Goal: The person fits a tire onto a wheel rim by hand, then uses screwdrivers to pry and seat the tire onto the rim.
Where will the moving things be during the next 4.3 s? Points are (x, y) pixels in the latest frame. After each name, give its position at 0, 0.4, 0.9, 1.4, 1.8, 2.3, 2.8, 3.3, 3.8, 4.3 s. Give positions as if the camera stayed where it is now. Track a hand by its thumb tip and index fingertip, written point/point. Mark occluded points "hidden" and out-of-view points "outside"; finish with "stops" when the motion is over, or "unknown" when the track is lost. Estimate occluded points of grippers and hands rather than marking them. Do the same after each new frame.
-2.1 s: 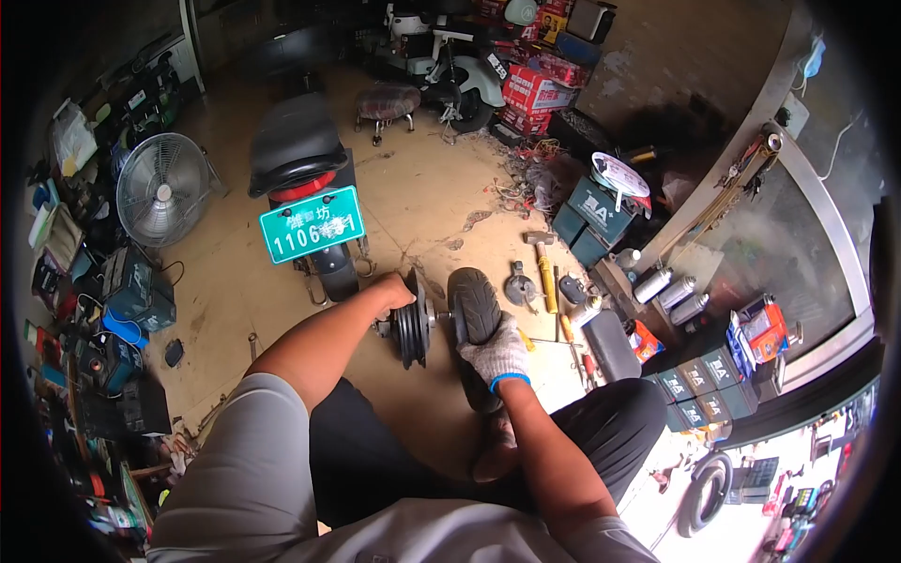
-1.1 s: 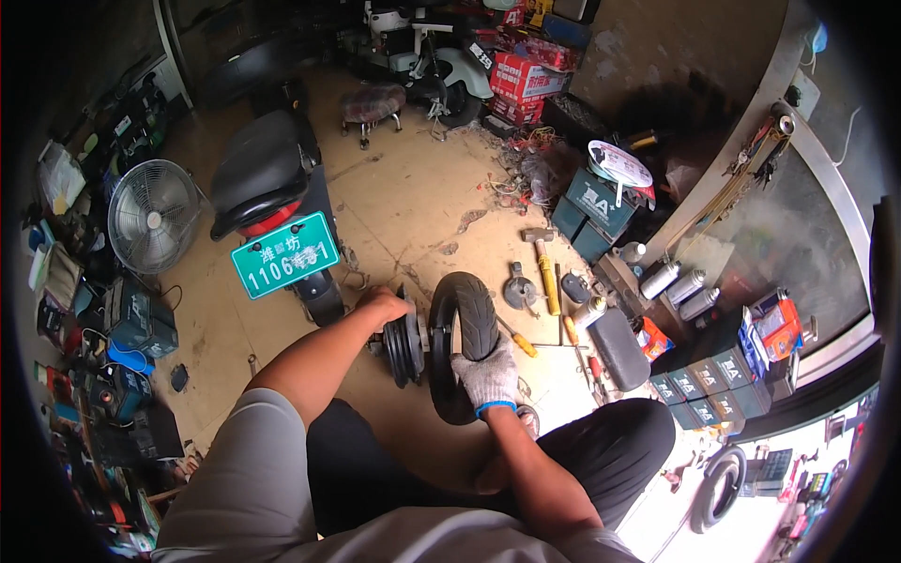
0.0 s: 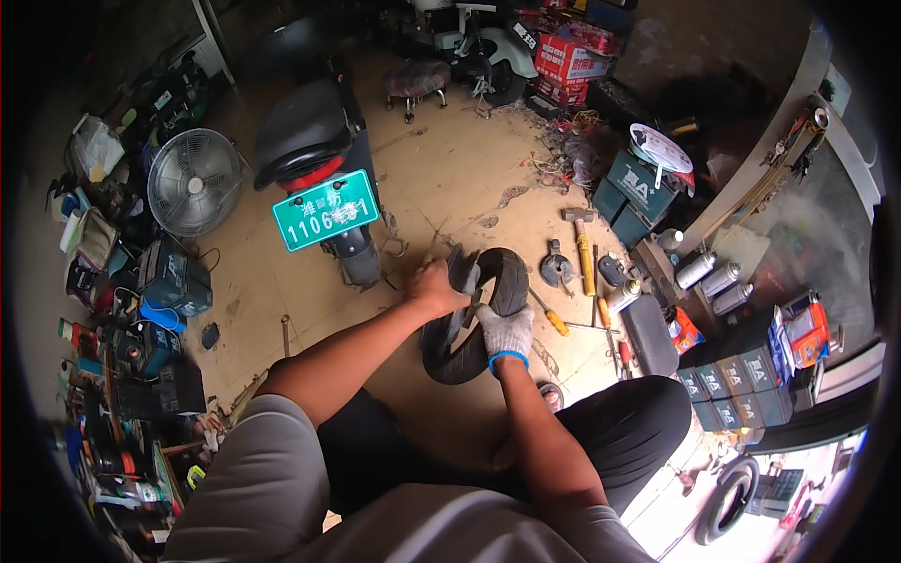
black rubber tire: (479, 315) (475, 314) (478, 306) (482, 300) (487, 300) (487, 292) (481, 266) (464, 251) (470, 247) (474, 245)
metal wheel rim with hub motor: (453, 300) (453, 298) (455, 293) (456, 287) (458, 291) (456, 279) (452, 264) (469, 255) (470, 252) (477, 255)
yellow-handled screwdriver: (549, 314) (549, 314) (549, 314) (549, 314) (549, 314) (549, 314) (549, 314) (541, 299) (525, 292) (478, 288)
left hand: (466, 296)/(440, 265) (472, 289)/(445, 282) (461, 288)/(453, 283) (463, 295)/(455, 283) (468, 306)/(459, 294) (465, 290)/(455, 276) (483, 317)/(456, 276) (451, 269)/(431, 237) (448, 260)/(437, 226) (458, 264)/(441, 228)
right hand: (480, 305)/(513, 306) (474, 304)/(505, 302) (472, 305)/(500, 299) (477, 296)/(498, 293) (478, 305)/(503, 302) (480, 284)/(506, 288) (473, 248)/(500, 258) (544, 320)/(554, 308) (522, 328)/(521, 322) (470, 309)/(472, 309)

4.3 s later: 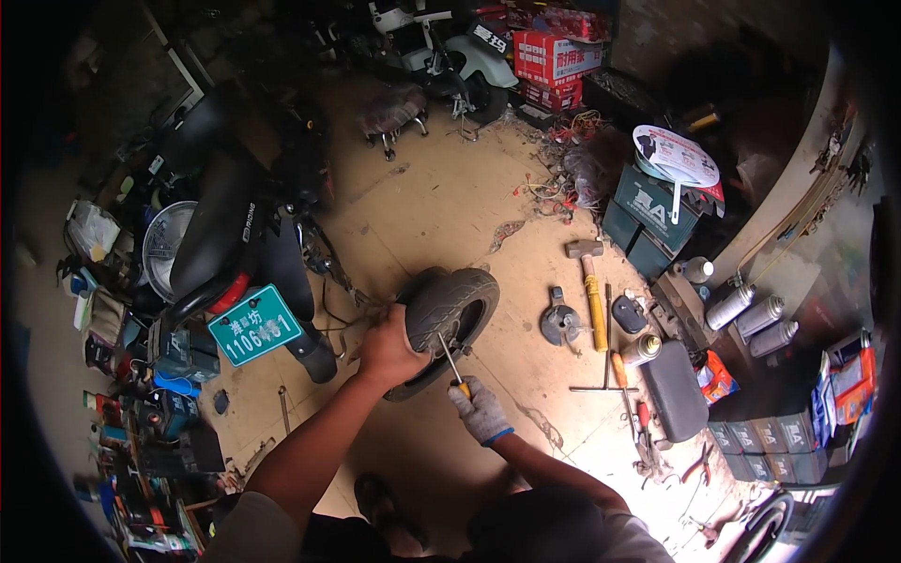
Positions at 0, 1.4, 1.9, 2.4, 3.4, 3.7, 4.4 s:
black rubber tire: (443, 324) (465, 352) (466, 357) (466, 351) (453, 342) (453, 331) (454, 327)
yellow-handled screwdriver: (455, 370) (492, 403) (492, 407) (490, 390) (487, 380) (492, 371) (492, 371)
left hand: (426, 349)/(402, 309) (453, 384)/(441, 352) (450, 397)/(433, 347) (447, 384)/(438, 337) (436, 352)/(431, 301) (434, 336)/(433, 289) (446, 327)/(446, 275)
right hand: (450, 392)/(457, 387) (491, 420)/(497, 411) (496, 432)/(507, 424) (501, 408)/(512, 401) (506, 405)/(520, 388) (590, 395)/(596, 382) (707, 452)/(729, 436)

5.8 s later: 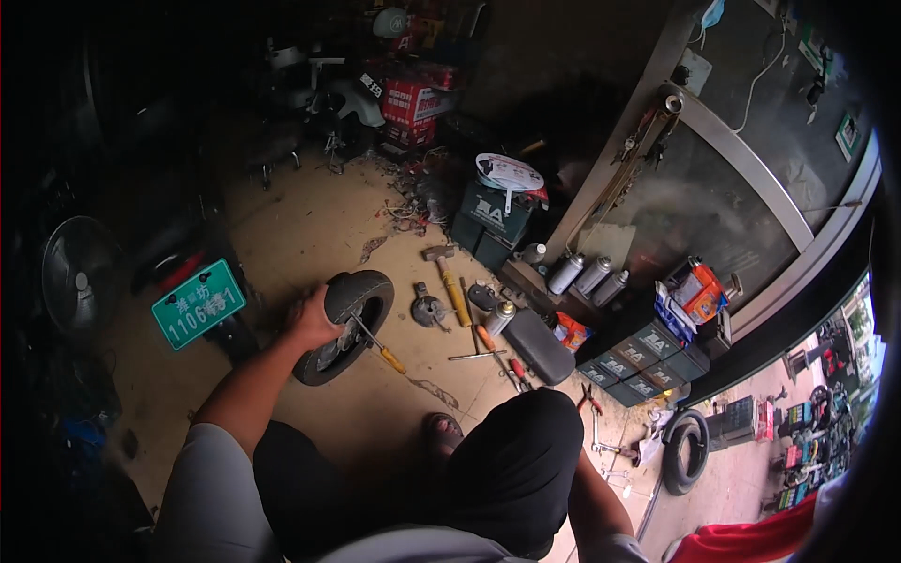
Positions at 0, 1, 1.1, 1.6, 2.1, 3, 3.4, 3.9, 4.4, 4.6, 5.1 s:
black rubber tire: (345, 324) (342, 307) (341, 306) (337, 308) (347, 310) (363, 309) (362, 308) (353, 310) (341, 328) (342, 332) (354, 337)
metal wheel rim with hub motor: (345, 335) (350, 308) (348, 309) (341, 311) (352, 311) (374, 316) (373, 316) (363, 319) (346, 337) (348, 340) (341, 315)
yellow-handled screwdriver: (380, 348) (343, 335) (335, 334) (346, 313) (337, 318) hidden hidden hidden (357, 344) (371, 353) (382, 379)
left hand: (341, 327)/(327, 290) (338, 291)/(319, 267) (338, 288)/(318, 265) (332, 285)/(311, 267) (343, 297)/(318, 275) (368, 315)/(335, 289) (373, 313)/(335, 289) (362, 307)/(324, 281) (347, 326)/(305, 301) (341, 343)/(304, 309) (359, 358)/(320, 306)
right hand: (530, 400)/(534, 391) (341, 342)/(344, 348) (336, 341)/(335, 350) (345, 315)/(343, 321) (337, 324)/(333, 328) (359, 333)/(349, 339) (360, 338)/(350, 338) (359, 322)/(357, 333) (358, 353)/(362, 351) (372, 366)/(375, 362) (380, 395)/(385, 388)

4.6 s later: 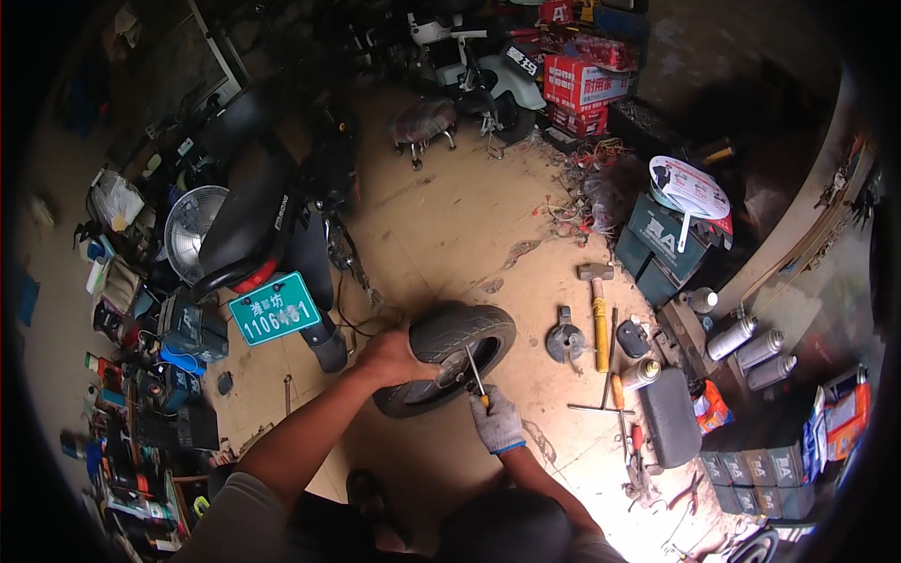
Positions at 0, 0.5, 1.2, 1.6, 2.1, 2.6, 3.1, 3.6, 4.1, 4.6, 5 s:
black rubber tire: (445, 356) (457, 367) (456, 369) (450, 368) (449, 370) (433, 354) (451, 367) (437, 356) (447, 329) stops
metal wheel rim with hub motor: (449, 367) (448, 338) (447, 342) (451, 389) (448, 391) (436, 367) (448, 392) (440, 381) (455, 339) stops
yellow-handled screwdriver: (479, 381) (479, 413) (480, 411) (481, 408) (504, 381) (534, 392) (521, 403) (515, 373) (527, 374) (467, 405) (467, 390)
left hand: (437, 371)/(411, 320) (453, 392)/(428, 322) (443, 394)/(429, 337) (436, 395)/(420, 346) (432, 401)/(417, 366) (424, 353)/(414, 319) (427, 387)/(420, 356) (412, 382)/(402, 340) (432, 325)/(417, 299) (436, 332)/(419, 302) (435, 336)/(415, 306)
right hand: (472, 397)/(480, 391) (468, 431)/(479, 423) (482, 425)/(480, 446) (489, 426)/(504, 452) (529, 391)/(546, 382) (516, 416)/(520, 423) (487, 415)/(486, 411) (497, 369)/(493, 364) (514, 387)/(515, 386) (460, 422)/(469, 418) (480, 410)/(488, 407)

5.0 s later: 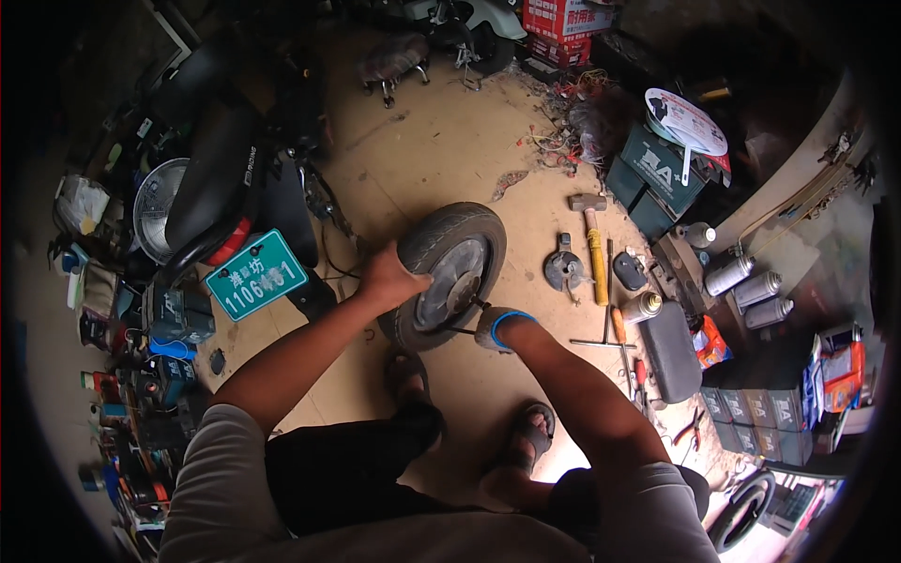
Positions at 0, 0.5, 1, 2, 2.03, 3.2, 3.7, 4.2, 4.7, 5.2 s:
yellow-handled screwdriver: (466, 332) (455, 322) (473, 350) (464, 351) (465, 350) (443, 369) (432, 357) (432, 347) stops
orange-handled screwdriver: (621, 335) (621, 335) (621, 335) (621, 335) (621, 335) (621, 335) (621, 335) (621, 354) (605, 326) (603, 317)
left hand: (430, 279)/(404, 249) (428, 277)/(405, 251) (428, 263)/(407, 246) (434, 267)/(413, 247) (434, 267)/(413, 247) (410, 278)/(389, 257) (407, 272)/(391, 247) (409, 274)/(389, 242) stops
right hand: (481, 352)/(489, 348) (473, 328)/(480, 330) (478, 360)/(490, 365) (466, 365)/(474, 370) (469, 363)/(476, 366) (428, 386)/(434, 385) (422, 376)/(423, 384) (599, 318)/(614, 314) (593, 342)/(600, 340) (612, 323)/(604, 329)

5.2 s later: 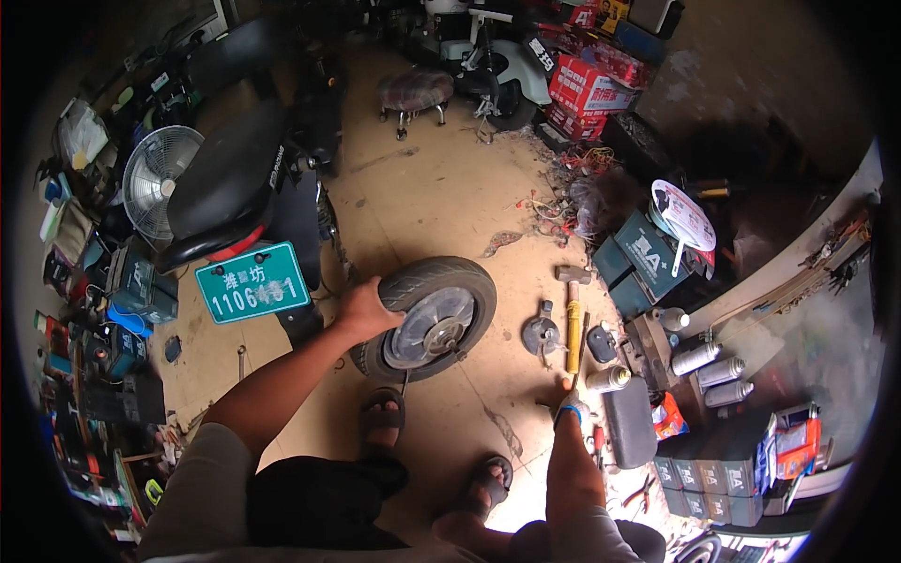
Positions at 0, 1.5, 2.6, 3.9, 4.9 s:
black rubber tire: (424, 318) (423, 316) (423, 335) (400, 325) (400, 326)
metal wheel rim with hub motor: (429, 328) (430, 325) (426, 350) (404, 336) (402, 338)
orange-handled screwdriver: (567, 383) (434, 338) (501, 339) (408, 367) (414, 344)
left hand: (402, 316)/(378, 277) (399, 313)/(380, 283) (388, 357)/(368, 315) (391, 311)/(385, 274) (396, 311)/(386, 279)
right hand: (574, 389)/(565, 394) (423, 345)/(416, 356) (528, 358)/(525, 344) (384, 383)/(388, 377) (389, 353)/(397, 347)

